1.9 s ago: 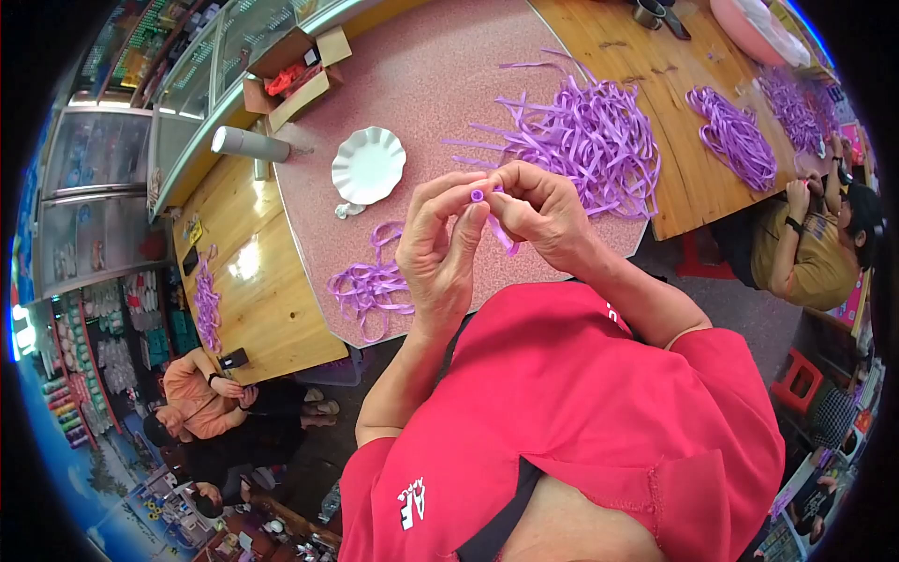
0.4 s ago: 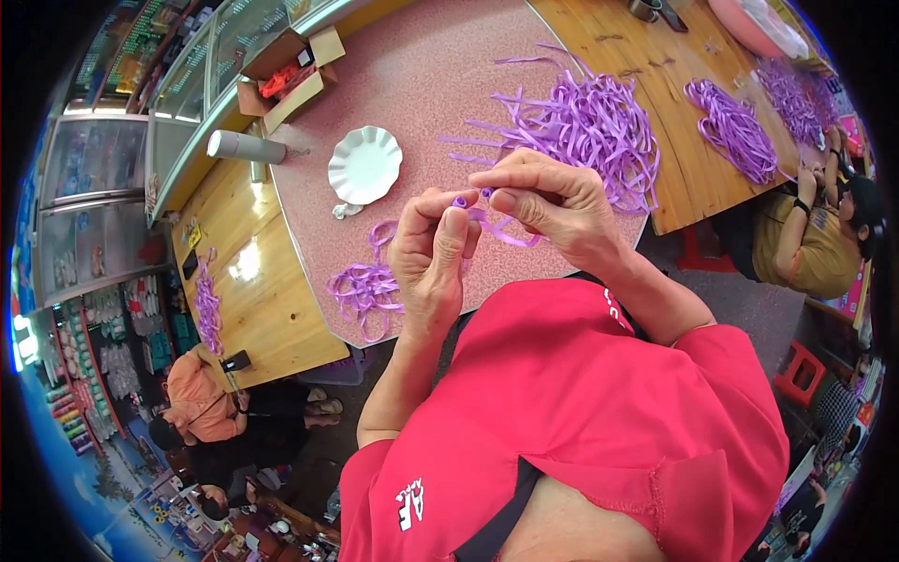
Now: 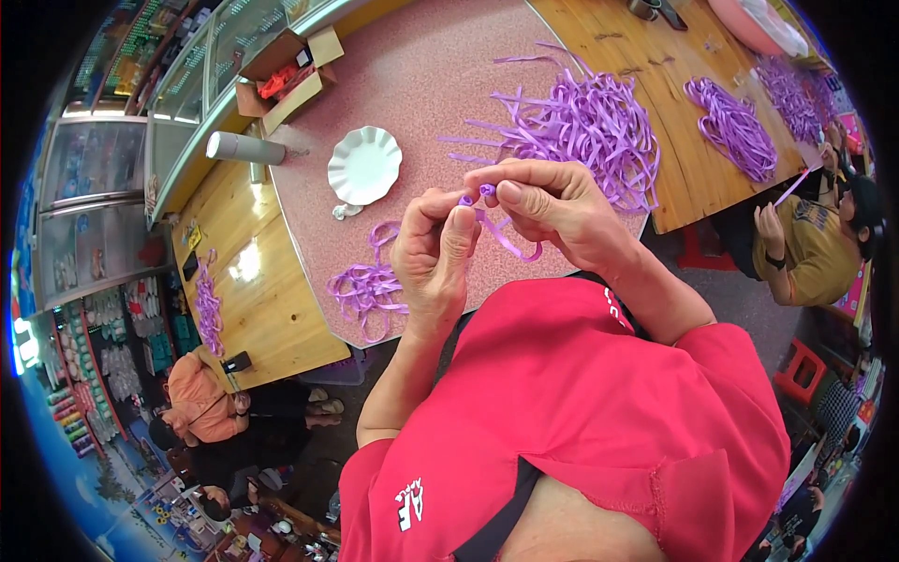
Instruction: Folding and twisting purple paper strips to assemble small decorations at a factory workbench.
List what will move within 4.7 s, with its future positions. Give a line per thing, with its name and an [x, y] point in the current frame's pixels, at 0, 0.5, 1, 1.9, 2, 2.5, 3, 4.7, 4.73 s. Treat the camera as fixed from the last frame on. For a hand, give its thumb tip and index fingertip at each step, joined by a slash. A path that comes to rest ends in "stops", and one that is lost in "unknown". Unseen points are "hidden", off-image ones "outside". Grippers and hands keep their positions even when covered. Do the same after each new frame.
purple ribbon strip with bead clasp: [503, 239] [499, 240] [504, 229] [494, 204] [497, 208] [500, 217] [484, 200] stops
left hand: [463, 210]/[465, 197] [475, 219]/[475, 203] [474, 214]/[475, 198] [491, 212]/[490, 202] [491, 215]/[493, 207] [490, 219]/[496, 219] [476, 201]/[480, 198] [482, 210]/[475, 199] [482, 210]/[476, 198]
right hand: [504, 189]/[474, 182] [502, 192]/[486, 190] [508, 203]/[510, 202] [512, 206]/[511, 197] [516, 209]/[513, 199] [516, 220]/[512, 206] [494, 211]/[495, 191] stops

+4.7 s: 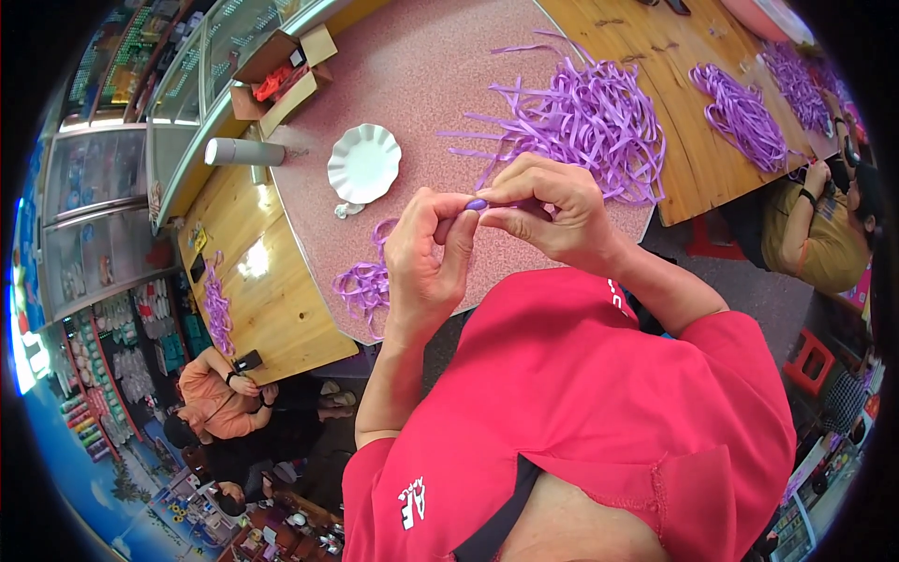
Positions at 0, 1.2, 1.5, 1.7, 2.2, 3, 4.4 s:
purple ribbon strip with bead clasp: [478, 205] [480, 200] [480, 205] [482, 210] [470, 199] [480, 207] [491, 223]
left hand: [476, 216]/[470, 205] [472, 208]/[467, 202] [475, 211]/[475, 207] [477, 215]/[478, 211] [462, 205]/[462, 201] [473, 213]/[469, 198] [480, 221]/[484, 221]
right hand: [490, 216]/[489, 199] [489, 212]/[480, 189] [495, 212]/[485, 193] [498, 216]/[489, 202] [479, 207]/[469, 190] [490, 207]/[482, 209] [512, 221]/[497, 212]

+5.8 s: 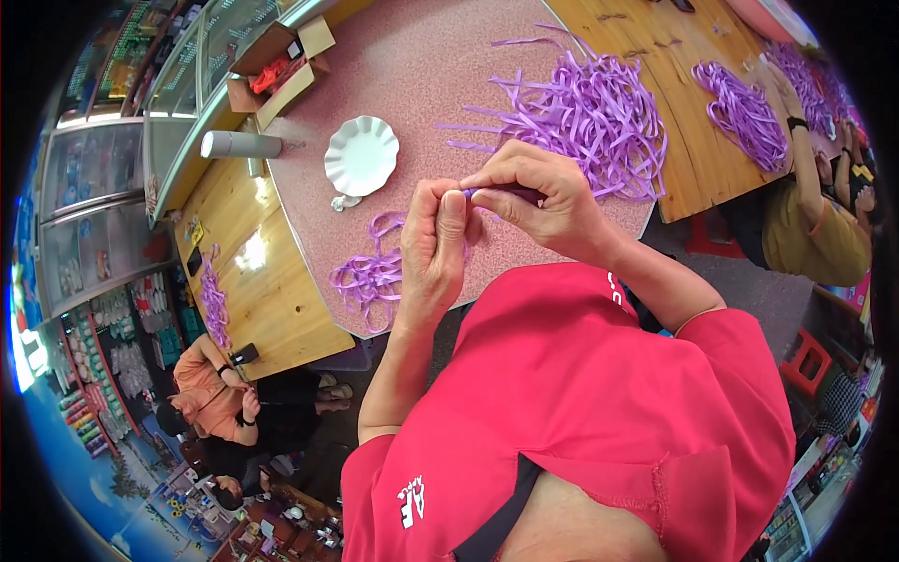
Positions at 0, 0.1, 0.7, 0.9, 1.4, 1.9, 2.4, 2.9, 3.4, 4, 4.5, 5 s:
purple ribbon strip with bead clasp: [471, 194] [473, 194] [482, 210] [483, 215] [465, 201] [439, 240] [394, 252] stops
purple ribbon strip: hidden hidden hidden hidden hidden hidden [544, 134] [533, 114] [489, 153] [450, 174] [458, 171] [456, 180]
left hand: [457, 199]/[471, 204] [454, 198]/[469, 206] [459, 209]/[469, 216] [463, 210]/[474, 221] [444, 195]/[466, 218] [420, 257]/[418, 262] [456, 247]/[446, 230] [504, 251]/[499, 232] [476, 169]/[474, 149] [398, 174]/[385, 169] [410, 171]/[394, 152] [448, 187]/[448, 176]
right hand: [481, 199]/[472, 182] [485, 204]/[476, 184] [487, 223]/[481, 199] [489, 225]/[483, 207] [474, 207]/[465, 190] [548, 137]/[544, 133] [542, 131]/[546, 126] [533, 114]/[539, 114] [501, 163]/[501, 164] [455, 174]/[461, 170] [458, 169]/[465, 173] [461, 179]/[465, 180]

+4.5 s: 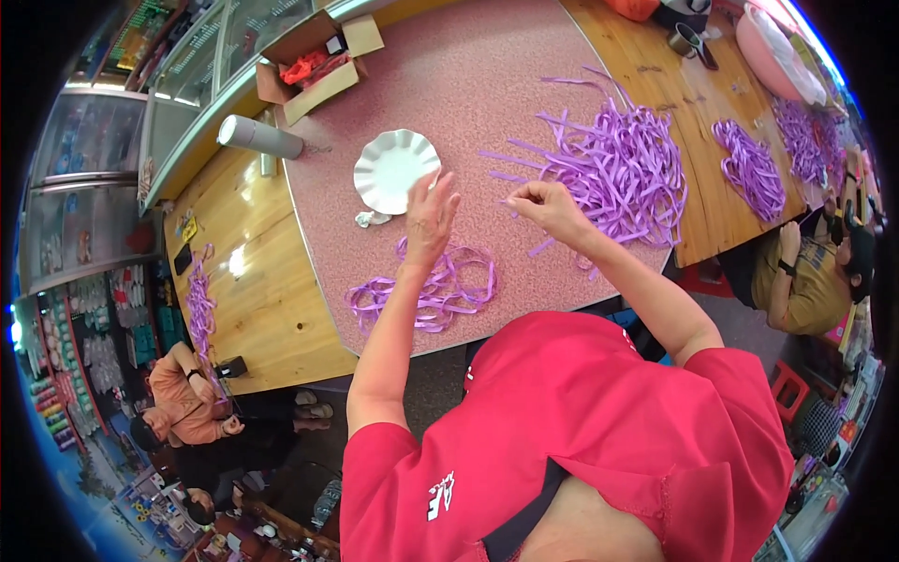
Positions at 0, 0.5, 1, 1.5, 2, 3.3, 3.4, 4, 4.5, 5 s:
purple ribbon strip: [508, 204] [519, 215] [536, 223] [540, 236] [564, 257] [535, 213] [535, 215] [535, 221] [532, 214] [535, 212]
left hand: [458, 196]/[442, 174] [511, 220]/[511, 210] [531, 233]/[527, 230] [528, 232]/[531, 247] [546, 286]/[542, 281] [532, 225]/[526, 221] [523, 221]/[529, 219] [528, 226]/[530, 215] [521, 215]/[521, 211] [533, 218]/[520, 210]
right hand: [511, 201]/[514, 207] [525, 215]/[525, 215] [546, 230]/[544, 228] [558, 247]/[554, 236] [591, 240]/[586, 231] [546, 208]/[539, 215] [545, 209]/[539, 210] [549, 236]/[551, 222] [546, 220]/[547, 212] [549, 212]/[540, 217]

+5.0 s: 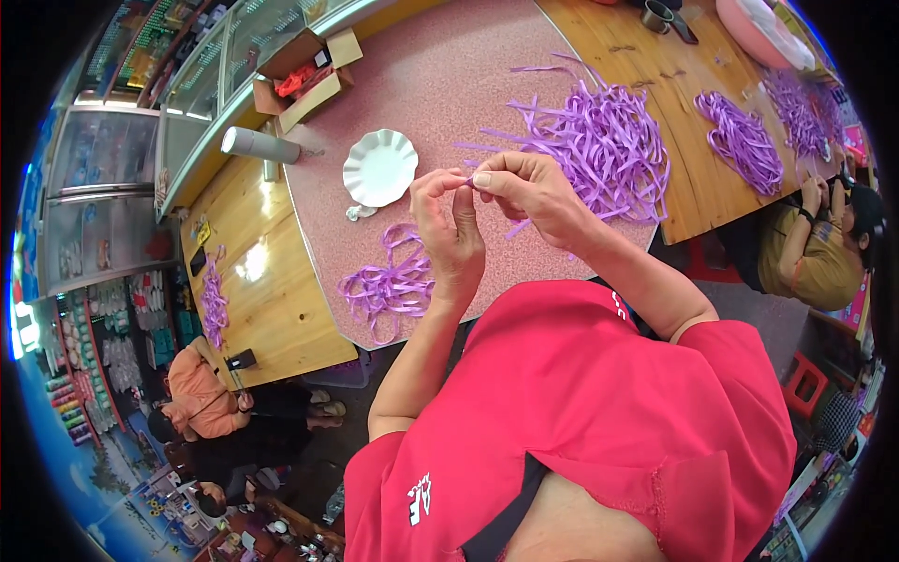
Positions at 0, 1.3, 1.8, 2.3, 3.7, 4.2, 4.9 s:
purple ribbon strip: [471, 181] [471, 182] [468, 181] [477, 178] [487, 205] [498, 200] [538, 192]
left hand: [471, 187]/[458, 181] [455, 182]/[448, 179] [461, 186]/[458, 180] [473, 189]/[468, 177] [474, 209]/[474, 205] [497, 213]/[486, 203] [509, 218]/[518, 211]
right hand: [480, 178]/[476, 185] [484, 168]/[478, 181] [477, 183]/[473, 178] [486, 179]/[483, 178] [503, 204]/[504, 211] [513, 193]/[516, 203] [600, 101]/[576, 109]

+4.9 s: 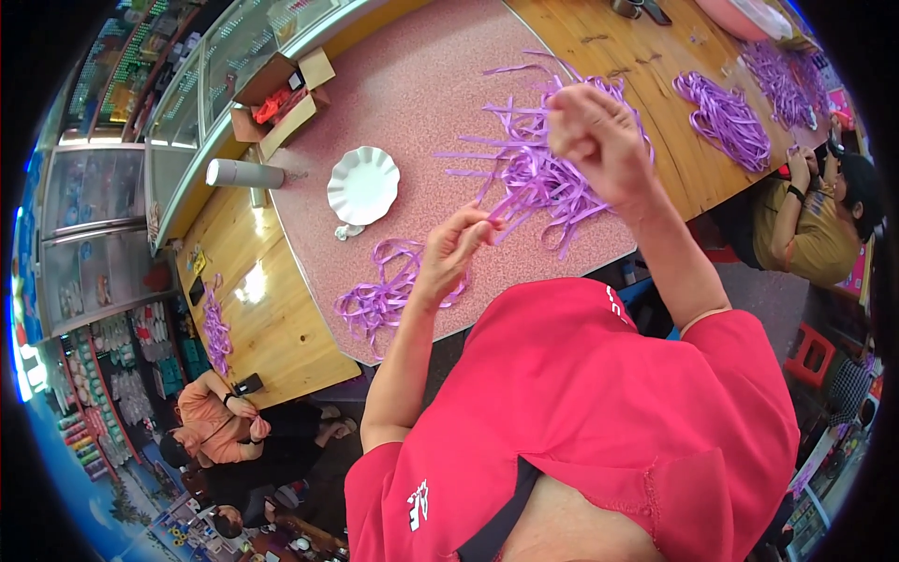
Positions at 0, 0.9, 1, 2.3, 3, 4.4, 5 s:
purple ribbon strip: [517, 201] [474, 222] [465, 220] [456, 216] [466, 222] [466, 200] [453, 197]
left hand: [492, 228]/[501, 219] [445, 225]/[455, 228] [445, 222]/[457, 225] [463, 225]/[455, 215] [463, 231]/[458, 225] [472, 215]/[468, 209] [434, 202]/[438, 198]
right hand: [570, 103]/[547, 113] [496, 191]/[485, 160] [484, 201]/[472, 171] [471, 213]/[470, 206] [477, 223]/[474, 215] [473, 195]/[482, 209] [461, 204]/[461, 199]

